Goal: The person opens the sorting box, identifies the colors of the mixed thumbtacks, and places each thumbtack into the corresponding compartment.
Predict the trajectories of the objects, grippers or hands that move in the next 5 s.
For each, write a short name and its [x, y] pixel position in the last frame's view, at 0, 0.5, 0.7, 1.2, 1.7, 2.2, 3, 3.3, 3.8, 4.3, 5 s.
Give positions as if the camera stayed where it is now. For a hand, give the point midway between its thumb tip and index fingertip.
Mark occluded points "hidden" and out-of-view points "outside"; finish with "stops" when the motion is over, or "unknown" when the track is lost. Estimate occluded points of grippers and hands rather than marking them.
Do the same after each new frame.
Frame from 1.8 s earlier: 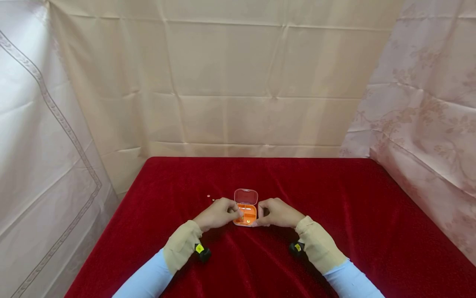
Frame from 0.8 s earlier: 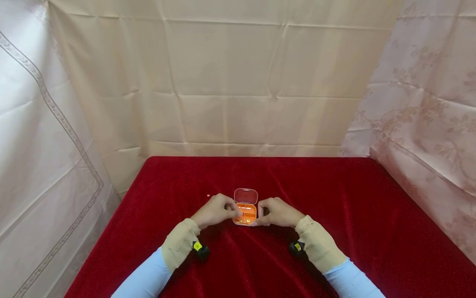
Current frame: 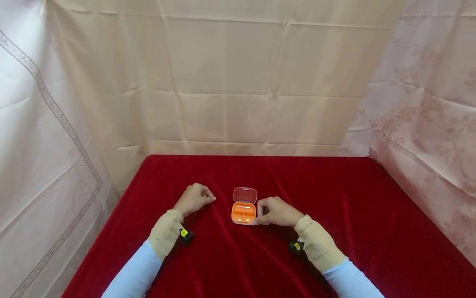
dark green thumbtack: [213, 199] [213, 198] [212, 195] [215, 197] [213, 193] [210, 184] [210, 185] [211, 187] [214, 187] [219, 189] [224, 191]
left hand: [215, 199] [214, 198] [213, 196] [214, 197] [213, 195] [210, 186] [211, 187] [212, 188] [215, 190] [220, 192] [223, 194]

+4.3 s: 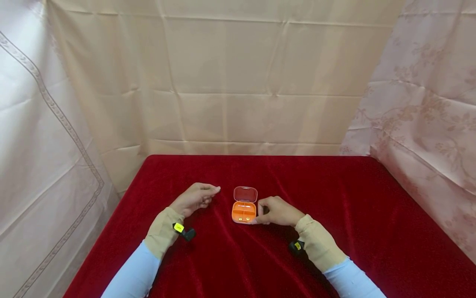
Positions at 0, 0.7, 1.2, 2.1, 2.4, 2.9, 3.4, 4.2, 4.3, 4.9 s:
dark green thumbtack: [219, 189] [223, 191] [224, 191] [223, 191] [224, 192] [225, 193] [228, 195] [233, 198] [233, 199] [236, 200]
left hand: [221, 192] [223, 194] [224, 194] [223, 193] [224, 193] [225, 196] [228, 197] [233, 200] stops

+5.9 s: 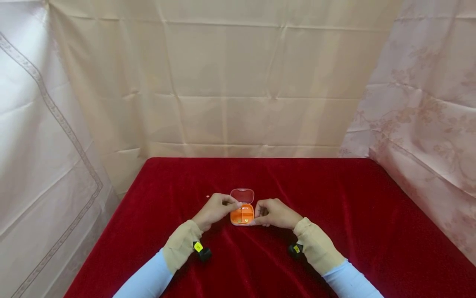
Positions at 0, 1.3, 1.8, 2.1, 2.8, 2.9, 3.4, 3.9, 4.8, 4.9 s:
pink thumbtack: [207, 197] [207, 197] [207, 197] [207, 197] [207, 197] [207, 197] [207, 197] [209, 194] [200, 184] [200, 184]
left hand: [241, 206] [245, 206] [245, 209] [245, 208] [230, 200] [221, 195] [209, 194] [209, 194] [199, 182] [199, 182]

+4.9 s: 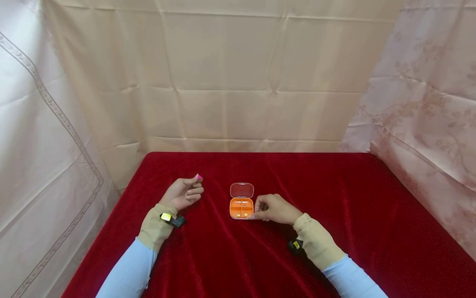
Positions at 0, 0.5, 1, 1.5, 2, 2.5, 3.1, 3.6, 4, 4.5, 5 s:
pink thumbtack: [200, 179] [207, 180] [215, 182] [222, 187] [224, 189] [226, 190] [230, 193] [232, 194] [233, 195] [236, 198] [237, 200]
left hand: [199, 177] [207, 180] [216, 184] [223, 188] [225, 190] [227, 190] [231, 194] [232, 194] [234, 195] [237, 198] [237, 200]

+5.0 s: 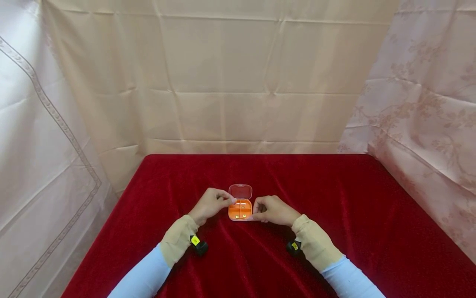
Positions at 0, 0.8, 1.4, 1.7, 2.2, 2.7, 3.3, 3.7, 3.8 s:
left hand: [235, 202] [236, 203] [227, 189] [235, 190] [235, 196] [235, 206] [241, 209] [239, 209] [235, 205]
right hand: [254, 217] [253, 217] [253, 217] [253, 217] [253, 216] [252, 210] [249, 210] [247, 211] [243, 208]

